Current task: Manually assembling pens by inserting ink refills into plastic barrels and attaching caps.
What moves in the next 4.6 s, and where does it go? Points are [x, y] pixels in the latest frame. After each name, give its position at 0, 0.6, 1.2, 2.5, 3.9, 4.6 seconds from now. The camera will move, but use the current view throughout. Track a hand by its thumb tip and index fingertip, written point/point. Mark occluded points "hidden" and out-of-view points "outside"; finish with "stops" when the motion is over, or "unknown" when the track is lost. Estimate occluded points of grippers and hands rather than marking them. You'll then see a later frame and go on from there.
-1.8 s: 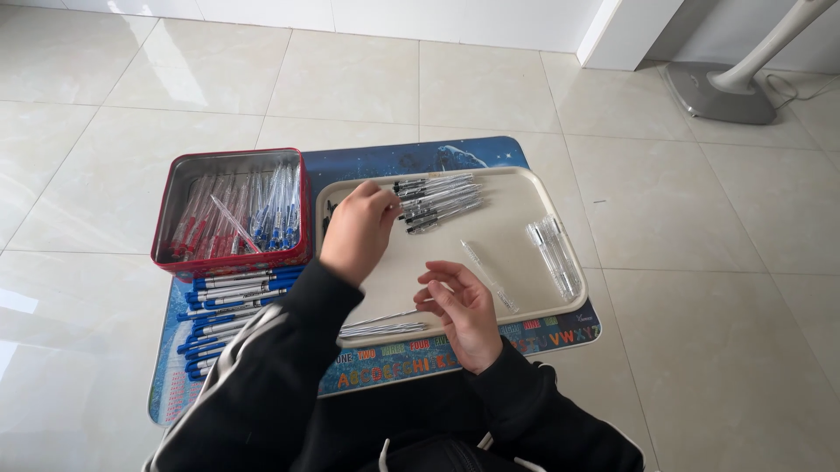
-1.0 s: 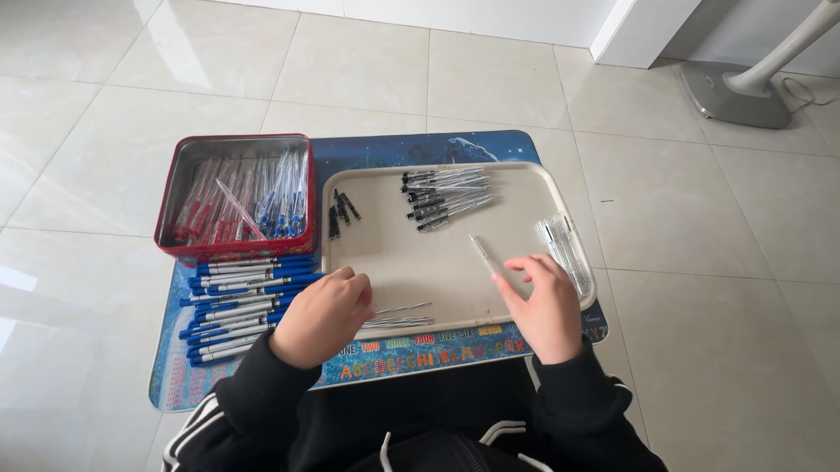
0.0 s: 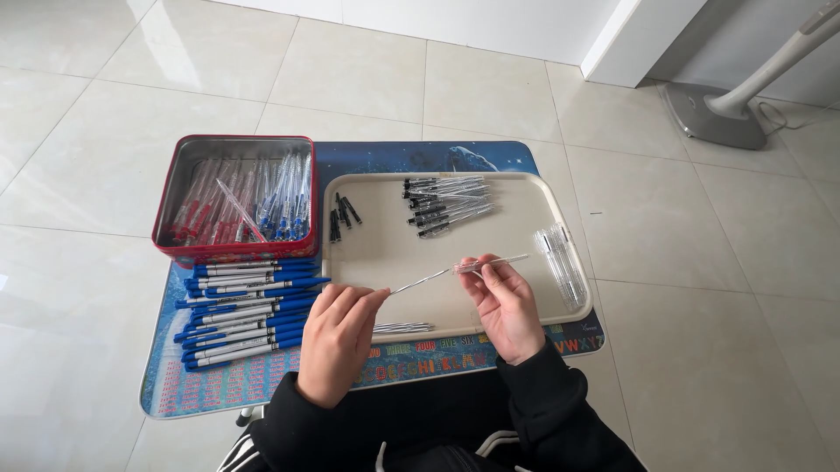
clear pen barrel: [492, 262] [456, 275] [481, 273] [477, 272] [465, 285] [402, 210]
thin ink refill: [420, 282] [432, 290] [463, 274] [459, 273] hidden hidden
black pen cap: hidden hidden [347, 195] [406, 268] [424, 303] [399, 232]
left hand: [377, 301]/[386, 292] [437, 310]/[440, 289] [355, 228]/[352, 224] [381, 283]/[385, 276] [420, 324]/[417, 303] [387, 254]/[389, 255]
right hand: [484, 269]/[480, 263] [463, 272]/[453, 270] [481, 273]/[477, 265] [476, 272]/[471, 265] [437, 293]/[438, 292] [459, 282]/[453, 265]

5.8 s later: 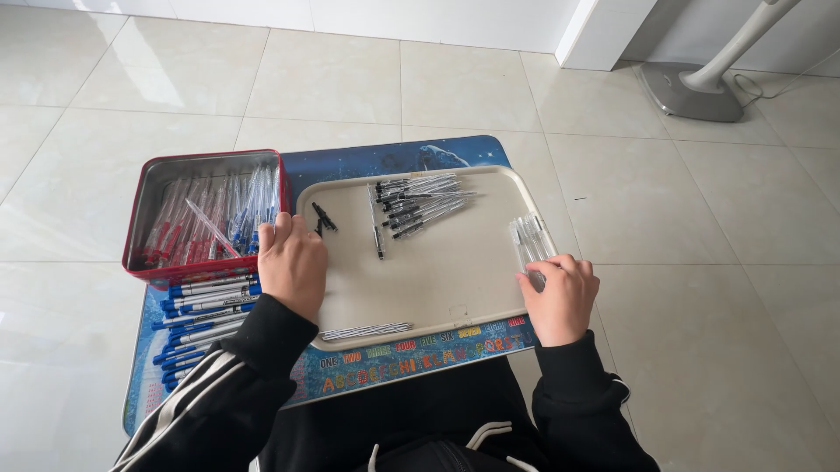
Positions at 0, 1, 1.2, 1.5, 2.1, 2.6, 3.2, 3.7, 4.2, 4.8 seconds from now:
clear pen barrel: [528, 256] [465, 279] [447, 283] [431, 279] [430, 281] [424, 290] [443, 278] [435, 273] [428, 281] [419, 296]
thin ink refill: hidden hidden [371, 320] [368, 294] [363, 291] [388, 294] [426, 277] [425, 273] hidden hidden
black pen cap: hidden hidden hidden [316, 243] [316, 243] [316, 243] [324, 241] [378, 270] [392, 282] [398, 299]
left hand: [307, 254]/[295, 250] [331, 324]/[328, 334] [324, 316]/[329, 331] [306, 309]/[332, 296] [294, 313]/[324, 295] [338, 304]/[361, 295] [318, 254]/[314, 257] [362, 276]/[365, 270] [375, 284]/[378, 282] [400, 306]/[399, 301]
right hand: [523, 275]/[530, 270] [471, 287]/[469, 274] [444, 283]/[443, 278] [436, 280]/[426, 275] [437, 282]/[426, 277] [429, 293]/[411, 281] [438, 280]/[430, 268] [438, 276]/[428, 266] [428, 282]/[417, 273] [421, 300]/[415, 300]

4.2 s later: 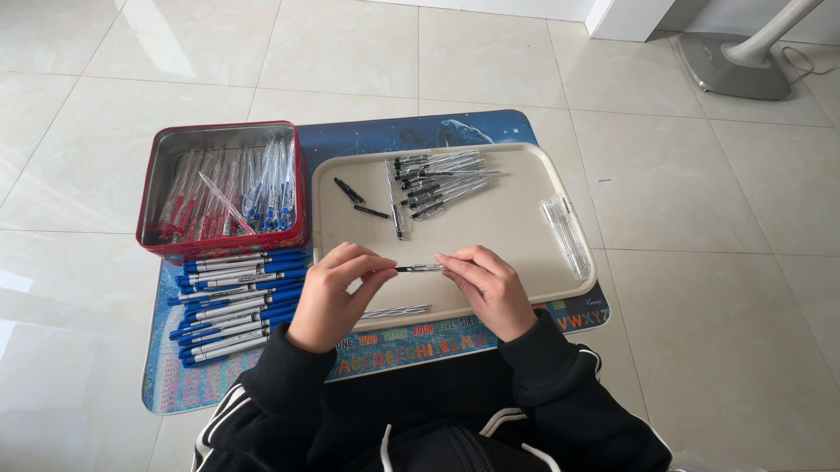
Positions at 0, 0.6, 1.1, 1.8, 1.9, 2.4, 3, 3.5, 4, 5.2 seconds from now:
clear pen barrel: [446, 267] [437, 285] [395, 200] [383, 201] stops
clear pen barrel: hidden hidden hidden hidden hidden [574, 238] [499, 248] [448, 261] [440, 273] [445, 264]
thin ink refill: hidden hidden hidden hidden hidden hidden [392, 311] [383, 270] [409, 278] hidden
black pen cap: [408, 269] [415, 286] [380, 224] [391, 224] stops
black pen cap: [371, 211] [371, 211] [371, 211] [366, 217] [366, 218] [359, 269] [358, 272] [361, 271] hidden [394, 252]
left hand: [391, 270]/[393, 268] [417, 294]/[416, 288] [380, 245]/[376, 234] [367, 218]/[375, 209] [358, 220]/[366, 213] [347, 274]/[348, 274] [377, 311]/[371, 314] [355, 277]/[357, 281] [384, 282]/[381, 285] [382, 249]/[378, 247]
right hand: [446, 268]/[435, 259] [439, 288]/[432, 289] [475, 252]/[488, 224] [493, 247]/[497, 231] [494, 247]/[496, 233] [576, 243]/[582, 242] [515, 258]/[502, 246] [474, 265]/[441, 253] [451, 277]/[429, 266] [448, 270]/[436, 260]

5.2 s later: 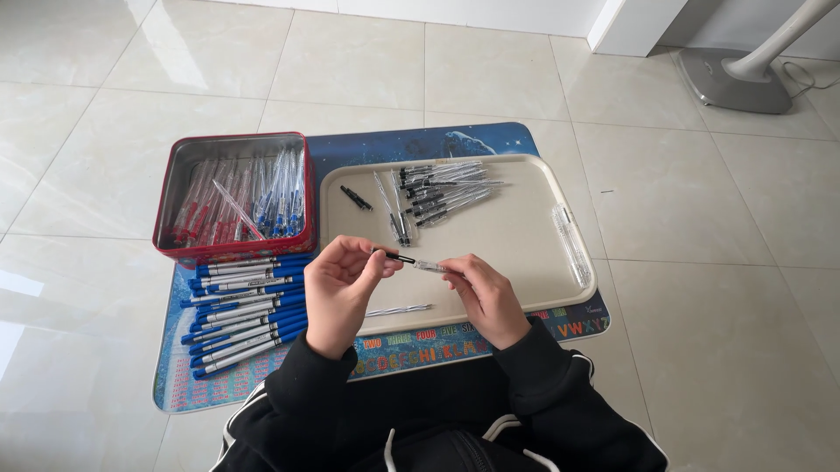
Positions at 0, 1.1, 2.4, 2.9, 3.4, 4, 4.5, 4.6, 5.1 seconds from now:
clear pen barrel: [446, 270] [441, 270] [384, 209] stops
clear pen barrel: hidden hidden [524, 249] [487, 251] [487, 259] [502, 252] [504, 253] [501, 255] [479, 257]
thin ink refill: hidden hidden [394, 314] [413, 274] [426, 275] hidden hidden hidden hidden
black pen cap: [398, 257] [416, 266] [388, 232] stops
black pen cap: [357, 198] [357, 198] [357, 198] [357, 198] [357, 198] hidden hidden hidden [412, 251]
left hand: [386, 254]/[382, 252] [401, 271]/[405, 260] [370, 319]/[360, 320] [379, 295]/[387, 289] [389, 289]/[398, 288] [383, 200]/[391, 196] [364, 206]/[366, 210] [358, 208]/[361, 210] [408, 253]/[409, 244]
right hand: [449, 276]/[438, 265] [446, 278]/[441, 261] [520, 260]/[512, 254] [489, 252]/[478, 247] [485, 250]/[473, 258] [508, 251]/[495, 243] [503, 251]/[493, 245] [500, 252]/[489, 246] [488, 252]/[468, 250]

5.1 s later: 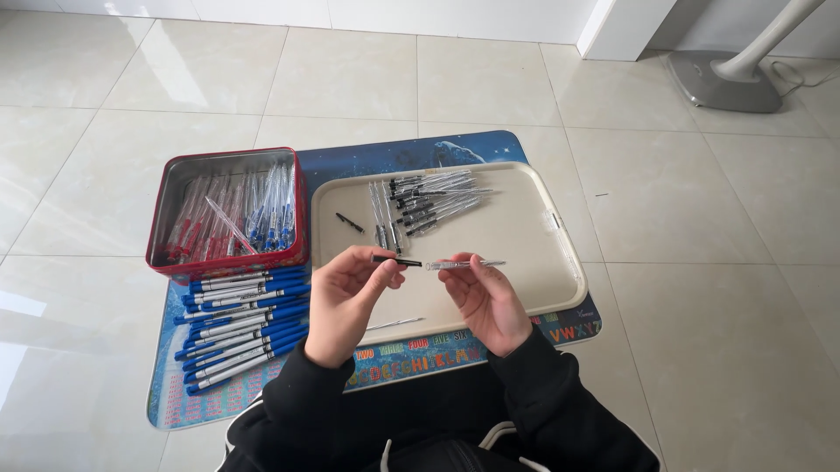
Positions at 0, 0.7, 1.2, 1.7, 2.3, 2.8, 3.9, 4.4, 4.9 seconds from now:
clear pen barrel: [467, 265] [451, 265] [454, 273] [462, 273] [369, 213] stops
clear pen barrel: [563, 243] [563, 243] [563, 243] [563, 243] [556, 241] [496, 254] [433, 277] [474, 257] [463, 259]
thin ink refill: [386, 324] [386, 324] [386, 324] [386, 324] [386, 324] [379, 326] [383, 283] hidden hidden
black pen cap: [399, 261] [394, 262] [417, 273] [430, 279] [396, 259] [369, 243] [369, 243] [369, 243] hidden
black pen cap: [349, 222] [349, 222] [349, 222] [349, 222] [349, 222] [349, 222] [349, 222] [359, 223] [370, 224]
left hand: [395, 263]/[396, 254] [398, 260]/[397, 266] [404, 275]/[406, 285] [410, 280]/[419, 279] [377, 252]/[378, 250] [362, 332]/[356, 320] [361, 290]/[351, 291] [347, 222]/[358, 216] [373, 235]/[370, 221]
right hand: [477, 260]/[457, 258] [461, 261]/[445, 256] [444, 269]/[424, 264] [449, 269]/[448, 269] [555, 255]/[568, 249] [510, 262]/[503, 253] [461, 277]/[432, 274] [475, 266]/[464, 255] [470, 265]/[459, 253]

